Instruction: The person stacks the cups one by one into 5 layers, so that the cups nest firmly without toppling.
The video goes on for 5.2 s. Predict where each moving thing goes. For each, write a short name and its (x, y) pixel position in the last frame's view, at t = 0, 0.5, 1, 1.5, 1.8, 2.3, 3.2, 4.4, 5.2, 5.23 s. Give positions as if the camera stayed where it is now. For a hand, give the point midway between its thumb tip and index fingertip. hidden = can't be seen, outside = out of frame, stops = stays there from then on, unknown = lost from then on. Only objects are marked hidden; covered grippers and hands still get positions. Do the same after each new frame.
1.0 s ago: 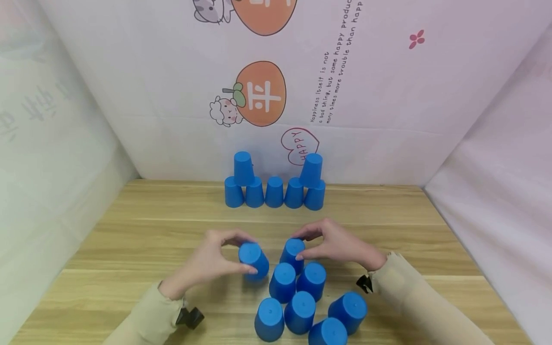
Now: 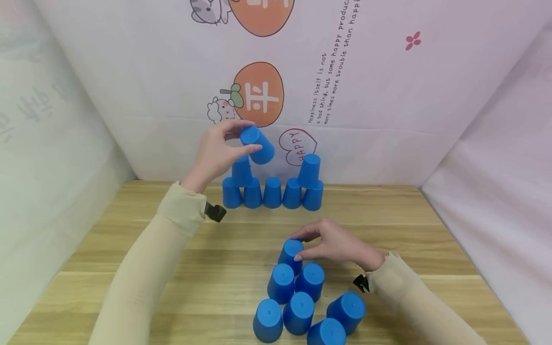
blue plastic cup: (257, 145) (263, 152) (263, 166) stops
blue plastic cup: (291, 255) (291, 255) (291, 255) (291, 255) (291, 255) (291, 255) (291, 255) (294, 237) (293, 162) (292, 161)
left hand: (261, 134) (269, 141) (273, 157) (274, 158) (274, 157) (277, 166) (285, 258) (293, 276) stops

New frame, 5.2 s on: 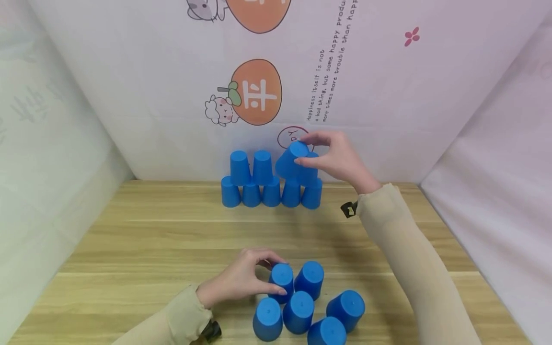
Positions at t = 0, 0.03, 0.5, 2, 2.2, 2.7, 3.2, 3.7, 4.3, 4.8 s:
blue plastic cup: (281, 282) (281, 282) (281, 281) (282, 282) (281, 282) (281, 282) (281, 281) (281, 282) (282, 282) (273, 260)
left hand: (292, 277) (292, 277) (292, 277) (293, 277) (292, 277) (292, 276) (292, 276) (292, 276) (293, 276) (283, 253)
right hand: (302, 151) (302, 150) (293, 150) (304, 151) (308, 156) (314, 203) (317, 260) (315, 276) stops

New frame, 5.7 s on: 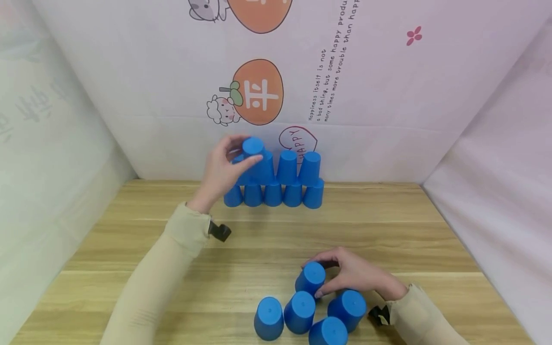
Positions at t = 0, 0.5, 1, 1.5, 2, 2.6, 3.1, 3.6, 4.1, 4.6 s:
blue plastic cup: (254, 157) (251, 139) stops
blue plastic cup: hidden hidden hidden (311, 278) (310, 278) (311, 274) (319, 237) (321, 203) (319, 153) (312, 128)
left hand: (261, 146) (256, 125) (256, 124) (250, 125) (261, 160) (280, 247) (284, 303) (283, 312) stops

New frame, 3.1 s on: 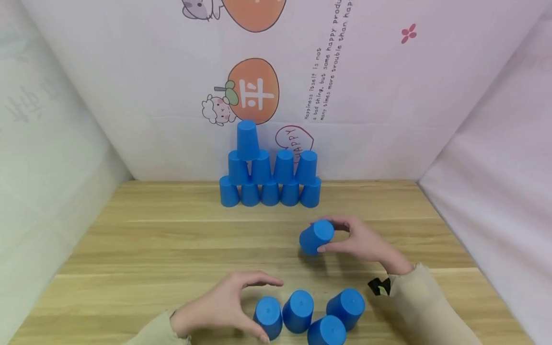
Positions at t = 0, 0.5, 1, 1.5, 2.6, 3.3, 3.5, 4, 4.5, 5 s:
blue plastic cup: (317, 237) (318, 202) (316, 152) (308, 127) (298, 139) stops
blue plastic cup: (268, 317) (268, 317) (269, 316) (268, 317) (268, 317) (268, 316) (268, 316) (265, 278) (264, 217) (267, 137)
left hand: (282, 303) (281, 312) (281, 312) (281, 313) (280, 313) (281, 313) (281, 312) (276, 276) (273, 213) (272, 126)
right hand: (322, 235) (324, 199) (320, 150) (314, 120) (308, 133) (324, 174) (320, 193) (308, 244) (303, 280) (303, 294)

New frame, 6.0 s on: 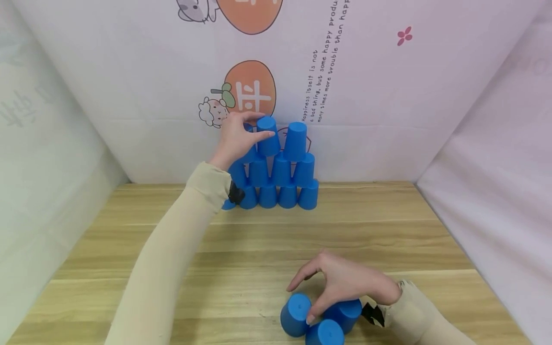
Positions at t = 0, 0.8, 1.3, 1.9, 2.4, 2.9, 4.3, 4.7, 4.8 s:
blue plastic cup: (296, 314) (296, 314) (295, 309) (313, 235) (323, 192) (323, 162) (293, 103) (285, 106) (285, 106)
blue plastic cup: (344, 314) (344, 314) (344, 314) (344, 314) (344, 314) (344, 314) (325, 295) (315, 287) (315, 286)
left hand: (274, 122) (276, 126) (274, 119) (287, 162) (307, 220) (339, 281) (334, 290) (323, 282) (323, 281)
right hand: (302, 304) (302, 306) (303, 300) (325, 227) (338, 183) (338, 152) (303, 85) (292, 87) (291, 86)

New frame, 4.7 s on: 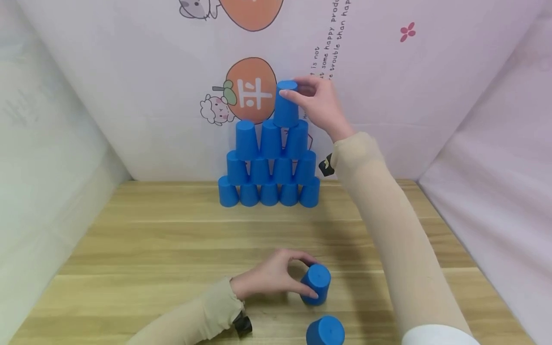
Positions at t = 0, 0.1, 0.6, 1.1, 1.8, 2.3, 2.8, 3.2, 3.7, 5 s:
blue plastic cup: (316, 285) (316, 284) (312, 281) (295, 250) (271, 208) (258, 165) (250, 115) (250, 102) (252, 99) (255, 105)
blue plastic cup: (325, 332) (325, 332) (325, 332) (325, 332) (325, 332) (325, 332) (325, 332) (324, 329) (322, 325) (309, 138)
left hand: (324, 279) (324, 279) (321, 275) (301, 244) (276, 200) (263, 155) (252, 104) (253, 90) (254, 87) (258, 103)
right hand: (294, 84) (293, 83) (292, 84) (311, 86) (324, 165) (322, 248) (333, 309) (326, 327) (323, 328) (314, 135)

